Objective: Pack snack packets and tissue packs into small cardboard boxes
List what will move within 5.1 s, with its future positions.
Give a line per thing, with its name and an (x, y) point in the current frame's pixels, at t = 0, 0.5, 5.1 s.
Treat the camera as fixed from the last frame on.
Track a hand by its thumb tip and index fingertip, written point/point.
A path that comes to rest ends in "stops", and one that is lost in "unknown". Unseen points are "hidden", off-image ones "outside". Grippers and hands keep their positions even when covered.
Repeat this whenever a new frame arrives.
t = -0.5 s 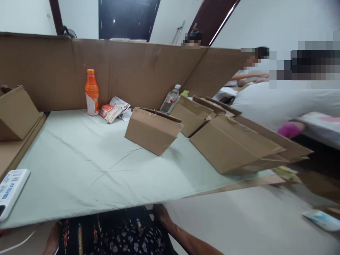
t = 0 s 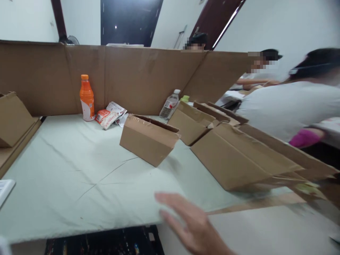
small cardboard box: (149, 140) (150, 144) (57, 158)
right hand: (165, 212)/(155, 203) (152, 144)/(152, 146) unknown

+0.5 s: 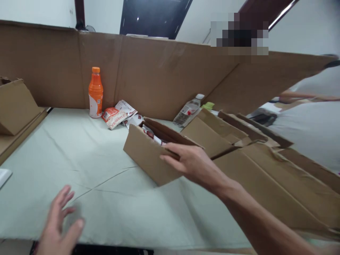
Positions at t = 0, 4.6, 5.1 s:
small cardboard box: (158, 152) (56, 152) (55, 107)

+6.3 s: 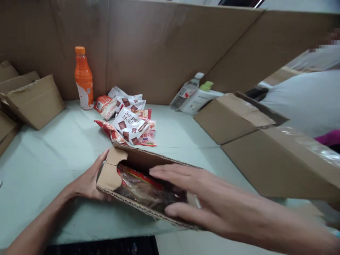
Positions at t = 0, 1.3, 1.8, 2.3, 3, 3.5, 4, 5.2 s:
cardboard box with notched flaps: (149, 186) hidden hidden (16, 156) (20, 143) (23, 133) stops
long taped cardboard box: (282, 164) (282, 164) (282, 164) (282, 164) (282, 164) (254, 173) (235, 179) (161, 219)
clear snack packet with colourful edge: (146, 190) hidden (117, 112) (116, 107) stops

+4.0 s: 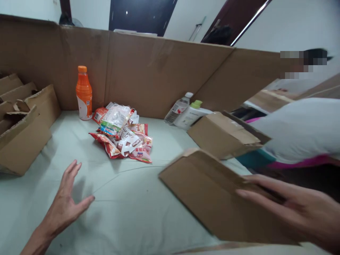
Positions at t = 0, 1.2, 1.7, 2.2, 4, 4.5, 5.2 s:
long taped cardboard box: (228, 198) (155, 241) (146, 218) (59, 144) hidden (30, 139) (30, 139)
long cardboard box: (226, 135) (226, 135) (226, 135) (226, 135) (226, 135) (222, 132) (244, 227)
large red and white snack packets: hidden (137, 223) (143, 169) (146, 140) (142, 130) stops
left hand: (89, 191)/(82, 164) outside/(99, 181) outside/(94, 184) (55, 173)/(9, 152) (80, 143)/(70, 134) (81, 146)/(72, 137) (100, 163)/(93, 145)
right hand: (238, 190)/(228, 182) (155, 220)/(140, 209) unknown

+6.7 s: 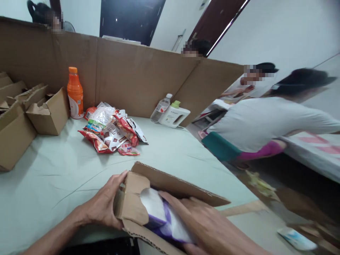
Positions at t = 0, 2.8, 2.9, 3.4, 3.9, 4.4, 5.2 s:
long cardboard box: (165, 212) (28, 134) (28, 134) (28, 134) (28, 134) (28, 134) (55, 174)
pair of purple tissue packs: (165, 216) (168, 168) (165, 167) (158, 162) (146, 153) stops
left hand: (129, 232)/(127, 170) (34, 177)/outside (38, 178)/outside (78, 176)/(70, 162) (77, 180)/(72, 167) (26, 178)/(18, 170) unknown
right hand: (189, 237)/(157, 198) (168, 181)/(178, 164) (167, 180)/(177, 163) (168, 183)/(187, 163) (146, 166)/(157, 150) unknown

